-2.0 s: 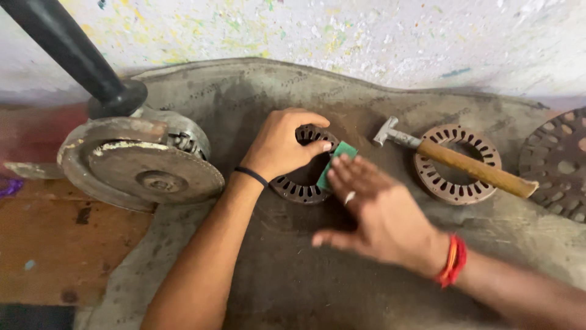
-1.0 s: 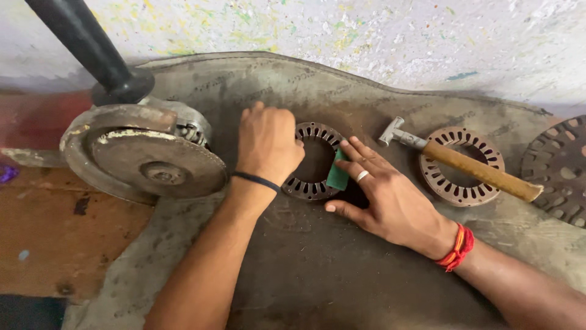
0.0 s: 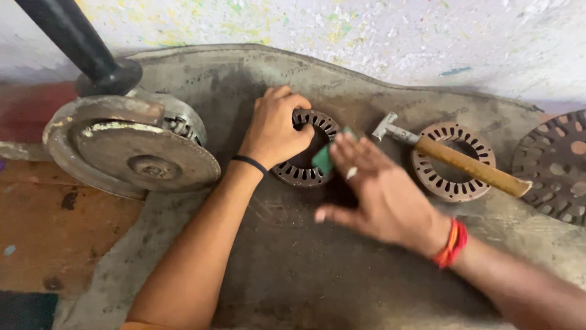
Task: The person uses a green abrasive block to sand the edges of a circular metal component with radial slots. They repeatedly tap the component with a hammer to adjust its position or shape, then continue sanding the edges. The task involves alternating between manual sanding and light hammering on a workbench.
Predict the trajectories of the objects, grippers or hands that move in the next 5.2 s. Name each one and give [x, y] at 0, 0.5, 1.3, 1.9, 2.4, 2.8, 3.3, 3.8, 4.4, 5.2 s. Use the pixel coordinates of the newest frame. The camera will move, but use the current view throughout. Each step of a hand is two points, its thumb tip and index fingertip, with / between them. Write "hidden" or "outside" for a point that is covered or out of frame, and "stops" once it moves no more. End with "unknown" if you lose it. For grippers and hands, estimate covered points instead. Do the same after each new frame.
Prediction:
dark slotted metal ring: [303, 148] [307, 151] [308, 150] [308, 148] [311, 150] [315, 150] stops
green abrasive strip: [331, 153] [327, 166] [323, 173] [335, 153] [338, 158] [326, 174] [352, 142] [341, 150] [347, 151] [346, 147]
left hand: [308, 126]/[305, 111] [309, 125]/[308, 113] [321, 126]/[323, 110] [320, 122]/[326, 92] [306, 120]/[305, 92] [329, 131]/[323, 108] [313, 115]/[300, 106] [312, 116]/[307, 106] [315, 114]/[312, 107] [316, 114]/[312, 106]
right hand: [317, 217]/[336, 142] [320, 226]/[330, 157] [313, 253]/[318, 178] [318, 228]/[328, 155] [318, 237]/[335, 161] [309, 258]/[324, 180] [328, 214]/[349, 143] [320, 226]/[335, 162] [321, 226]/[342, 165] [325, 220]/[341, 141]

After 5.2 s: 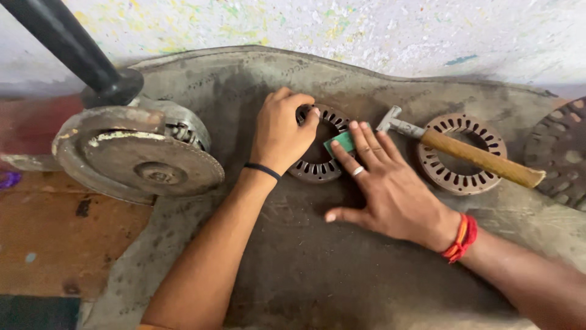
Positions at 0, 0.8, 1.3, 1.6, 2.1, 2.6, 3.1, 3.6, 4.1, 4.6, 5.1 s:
dark slotted metal ring: [318, 144] [317, 144] [316, 143] [317, 144] [321, 150] [320, 146] [314, 150] stops
green abrasive strip: [344, 143] [327, 170] [350, 139] [357, 134] [346, 144] [318, 169] [321, 171] [296, 165] [288, 149] [300, 169] [290, 151]
left hand: [315, 110]/[311, 103] [313, 110]/[310, 102] [325, 114]/[319, 99] [325, 119]/[321, 101] [321, 120]/[310, 98] [323, 108]/[324, 102] [308, 85]/[316, 97] [297, 80]/[321, 98] [291, 71]/[321, 94] [294, 72]/[320, 96] [295, 74]/[318, 95]
right hand: [325, 217]/[339, 137] [311, 258]/[319, 171] [320, 232]/[343, 144] [319, 226]/[345, 141] [327, 219]/[333, 144] [311, 248]/[307, 172] [323, 253]/[317, 173] [287, 257]/[294, 166] [275, 241]/[284, 154] [286, 261]/[297, 172] [272, 239]/[286, 155]

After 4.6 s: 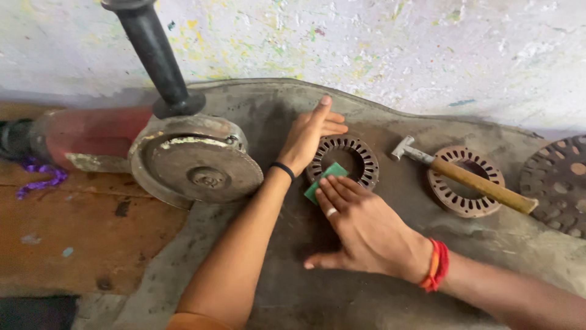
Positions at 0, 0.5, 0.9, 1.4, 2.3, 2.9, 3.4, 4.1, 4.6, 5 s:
green abrasive strip: [326, 182] [319, 166] [315, 172] [318, 163] [318, 152] [319, 155] [326, 148] [323, 154] [335, 139] [320, 170]
left hand: [323, 100]/[340, 122] [324, 101]/[338, 122] [314, 98]/[335, 120] [284, 93]/[302, 107] [281, 93]/[300, 107] [283, 95]/[302, 108] stops
right hand: [311, 265]/[323, 184] [299, 244]/[315, 169] [301, 241]/[303, 171] [297, 234]/[308, 161] [311, 211]/[311, 156] [315, 211]/[312, 156] [314, 212]/[321, 149] [313, 215]/[314, 155] [316, 202]/[325, 142] [312, 239]/[313, 170]

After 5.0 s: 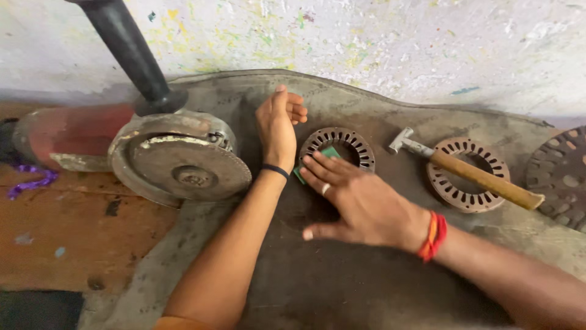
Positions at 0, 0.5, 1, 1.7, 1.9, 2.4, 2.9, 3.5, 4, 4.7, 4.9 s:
green abrasive strip: [317, 164] [325, 174] [325, 177] [373, 211] [390, 223] stops
wooden-handled hammer: [465, 171] [465, 171] [465, 171] [465, 171] [472, 171] [470, 169] [459, 170] [414, 174] [413, 174] [408, 161] [410, 151]
left hand: [279, 88]/[300, 103] [283, 90]/[304, 104] [289, 92]/[307, 107] [330, 115]/[326, 115] [344, 135]/[339, 120] [342, 138]/[339, 116] [377, 189]/[374, 115] [333, 108]/[331, 111] [329, 106]/[331, 112] [319, 102]/[325, 112] [317, 101]/[325, 113]
right hand: [307, 238]/[308, 166] [305, 261]/[319, 179] [304, 240]/[316, 180] [401, 166]/[407, 164] [412, 152]/[424, 146] [429, 161]/[447, 155] [429, 170]/[447, 155] [399, 174]/[387, 143] [404, 173]/[388, 134] [396, 172]/[396, 134] [396, 160]/[395, 123]

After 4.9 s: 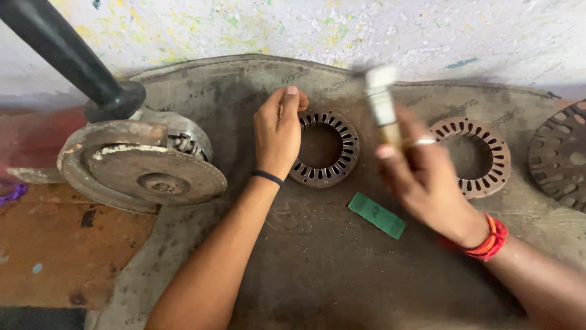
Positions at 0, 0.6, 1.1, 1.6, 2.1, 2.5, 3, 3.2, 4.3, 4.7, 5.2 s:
wooden-handled hammer: [393, 139] [362, 153] [370, 149] [369, 142] [382, 124] [392, 115] [400, 133] [352, 150] [375, 150] [380, 146] [349, 164]
left hand: [292, 88]/[303, 99] [282, 86]/[296, 95] [267, 84]/[285, 94] [260, 84]/[280, 94] [255, 85]/[275, 94] [251, 84]/[272, 91] [247, 85]/[269, 90] [245, 86]/[267, 92] [236, 86]/[257, 89] stops
right hand: [378, 151]/[376, 109] [367, 164]/[362, 151] [375, 161]/[389, 171] [380, 154]/[379, 168] [393, 149]/[392, 167] [396, 132]/[395, 152] [399, 148]/[390, 164] [377, 156]/[384, 171] [366, 171]/[385, 179] [369, 174]/[383, 182] [363, 187]/[378, 195]

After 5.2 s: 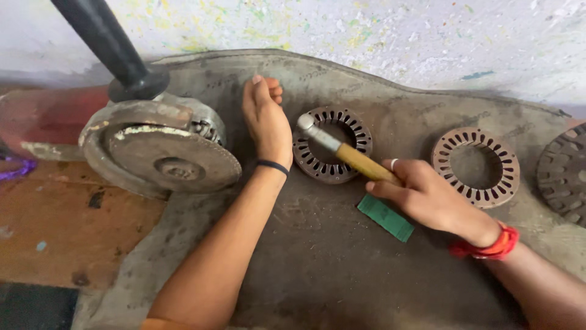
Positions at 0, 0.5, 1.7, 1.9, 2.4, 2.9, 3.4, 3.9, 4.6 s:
dark slotted metal ring: [332, 145] [332, 145] [337, 157] [334, 157] [334, 157] [337, 154] [337, 152] [341, 153] [358, 145]
wooden-handled hammer: [363, 164] [371, 159] [444, 145] [435, 151] [407, 150] [422, 131] [399, 161] [432, 131] [434, 126]
left hand: [256, 78]/[276, 84] [252, 80]/[271, 84] [346, 117]/[340, 114] [343, 115]/[337, 112] [317, 95]/[319, 108] [316, 99]/[319, 102] [323, 115]/[323, 103] [376, 189]/[353, 164] [337, 112]/[324, 138]
right hand: [374, 187]/[388, 196] [377, 185]/[388, 190] [379, 143]/[385, 160] [376, 144]/[387, 157] [395, 160]/[407, 172] [410, 144]/[409, 160] [392, 155]/[403, 178] [417, 138]/[415, 137] [419, 134]/[416, 128]

